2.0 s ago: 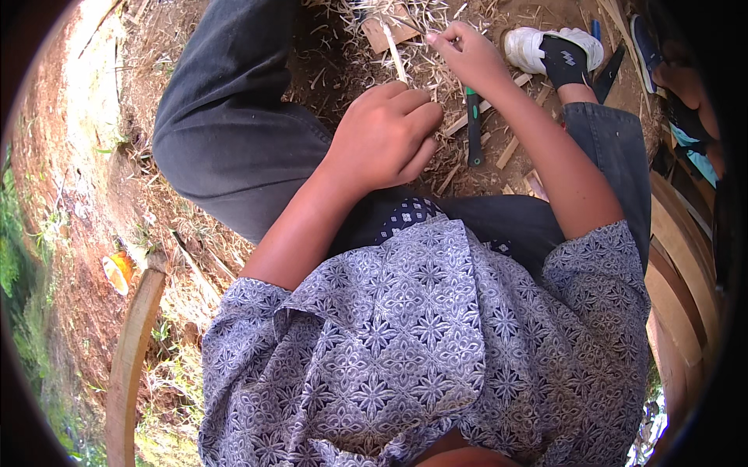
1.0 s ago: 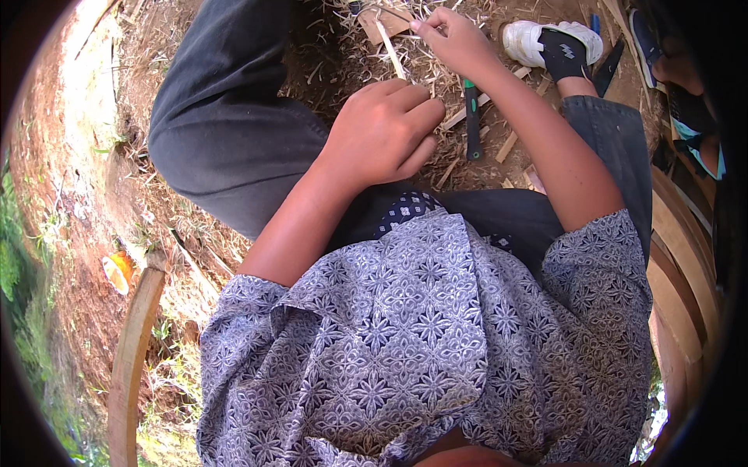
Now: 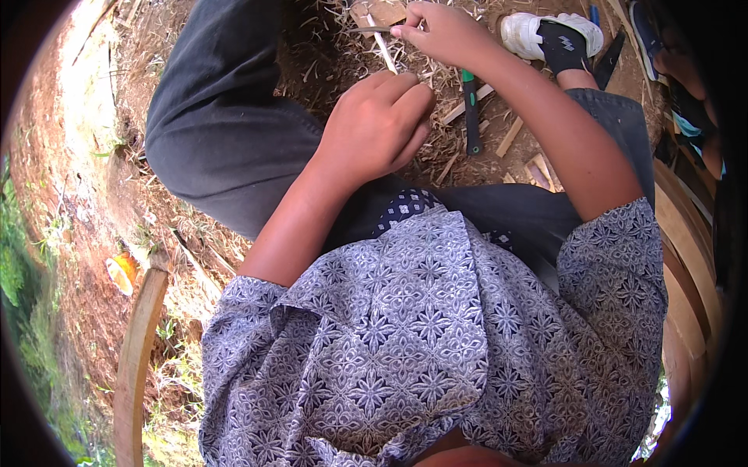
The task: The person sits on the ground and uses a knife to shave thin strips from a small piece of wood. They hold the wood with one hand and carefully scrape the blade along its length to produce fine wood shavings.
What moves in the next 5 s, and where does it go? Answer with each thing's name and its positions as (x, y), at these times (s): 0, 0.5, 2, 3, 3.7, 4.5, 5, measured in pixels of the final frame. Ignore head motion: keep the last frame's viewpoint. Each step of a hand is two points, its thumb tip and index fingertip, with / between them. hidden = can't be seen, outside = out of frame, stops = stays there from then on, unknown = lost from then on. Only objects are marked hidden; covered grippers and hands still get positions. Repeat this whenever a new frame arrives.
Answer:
curved knife with wooden handle: (386, 29) (398, 4) outside (446, 19) (395, 18) (405, 21) (398, 20)
thin pale wooden stick: (388, 58) (391, 58) (331, 15) (327, 6) (326, 23) (334, 23) (333, 23)
left hand: (423, 124)/(415, 109) (424, 124)/(419, 111) (315, 24)/outside (313, 12)/(309, 8) (311, 26)/(307, 31) (331, 23)/(314, 37) (333, 22)/(316, 36)
right hand: (397, 27)/(395, 23) (407, 10)/(420, 15) (396, 1)/outside (442, 17)/(440, 12) (400, 21)/(393, 5) (401, 16)/(400, 9) (397, 18)/(396, 11)

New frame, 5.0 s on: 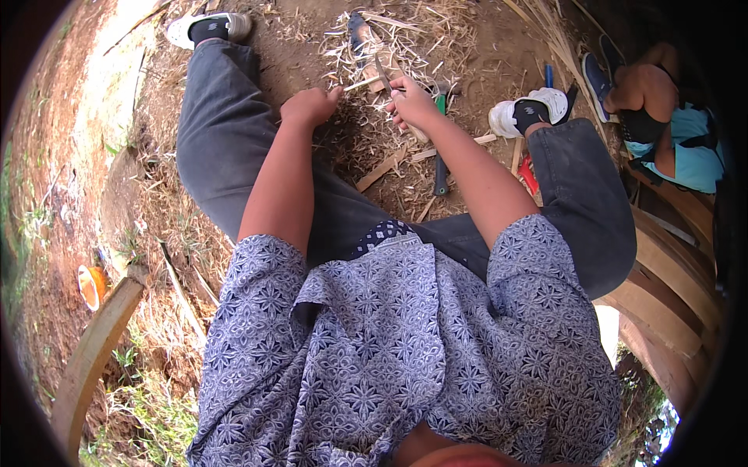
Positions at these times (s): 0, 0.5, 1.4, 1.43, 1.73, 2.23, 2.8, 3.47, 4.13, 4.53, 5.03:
curved knife with wooden handle: (392, 96) (387, 96) (375, 96) (373, 97) (374, 94) (383, 91) (382, 86) (375, 87) (375, 86) (378, 90) (415, 72)
thin pale wooden stick: (341, 90) (333, 88) (326, 89) stops
hammer with green and black handle: (441, 142) (441, 142) (441, 142) (441, 142) (441, 142) (455, 128) (412, 91) (426, 54) (407, 77) (427, 67) (442, 107)
left hand: (339, 91)/(321, 101) (335, 88)/(317, 87) (386, 103)/(386, 120) (385, 104)/(383, 120) (384, 106)/(377, 119) (391, 98)/(390, 121) (396, 105)/(393, 117) (386, 99)/(387, 118) (387, 98)/(386, 119) (384, 95)/(387, 114) (394, 90)/(381, 70)
right hand: (391, 93)/(391, 88) (384, 94)/(385, 90) (377, 86)/(381, 88) (379, 85)/(383, 88) (423, 110)/(442, 107) (439, 112)/(444, 117) (412, 83)/(416, 90) (419, 60)/(417, 65) (402, 73)/(411, 81) (422, 71)/(424, 75) (407, 73)/(398, 81)

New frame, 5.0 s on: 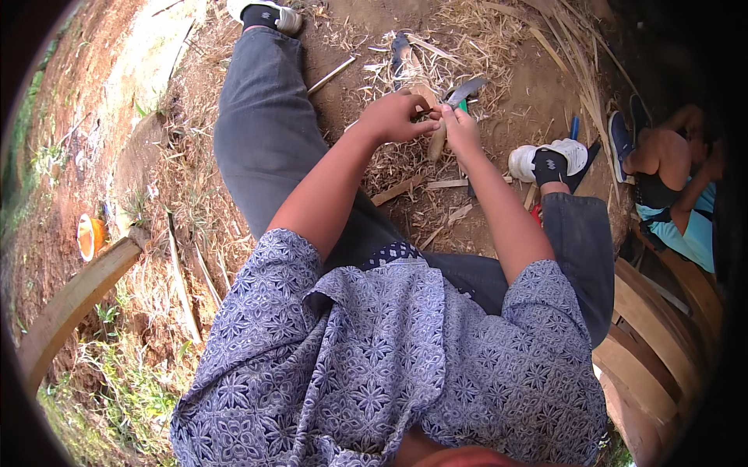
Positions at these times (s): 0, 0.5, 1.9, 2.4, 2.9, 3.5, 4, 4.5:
curved knife with wooden handle: (449, 105) (463, 108) (688, 212) (719, 225) hidden hidden (641, 22) (636, 22)
thin pale wooden stick: (332, 75) (347, 70) (685, 284) (704, 290) hidden hidden hidden hidden
left hand: (426, 119)/(418, 98) (335, 78)/(336, 72) (604, 159)/(636, 156) (656, 196)/(664, 185) (641, 20)/(635, 22) unknown
right hand: (441, 105)/(431, 111) (459, 105)/(446, 109) (681, 229)/(659, 200) unknown

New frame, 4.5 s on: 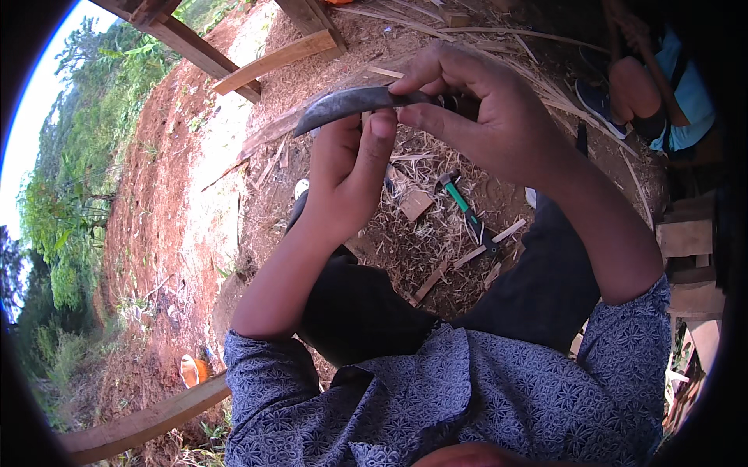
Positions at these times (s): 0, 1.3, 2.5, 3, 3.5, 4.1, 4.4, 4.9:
curved knife with wooden handle: (395, 98) (433, 34) (409, 169) (397, 171) (395, 160) (386, 150) (437, 61) (427, 84)
thin pale wooden stick: (366, 117) (367, 104) hidden hidden hidden hidden (365, 157) (354, 172)
left hand: (383, 113)/(400, 114) (363, 104)/(377, 121) (396, 196)/(408, 169) (383, 187)/(398, 181) (384, 181)/(398, 166) (379, 168)/(396, 175) (358, 159)/(385, 183) (293, 138)/(325, 116)
right hand: (409, 118)/(402, 94) (430, 49)/(431, 35) (422, 186)/(413, 158) (413, 186)/(410, 169) (409, 176)/(407, 160) (407, 159)/(403, 141) (443, 83)/(439, 65) (435, 100)/(428, 81)

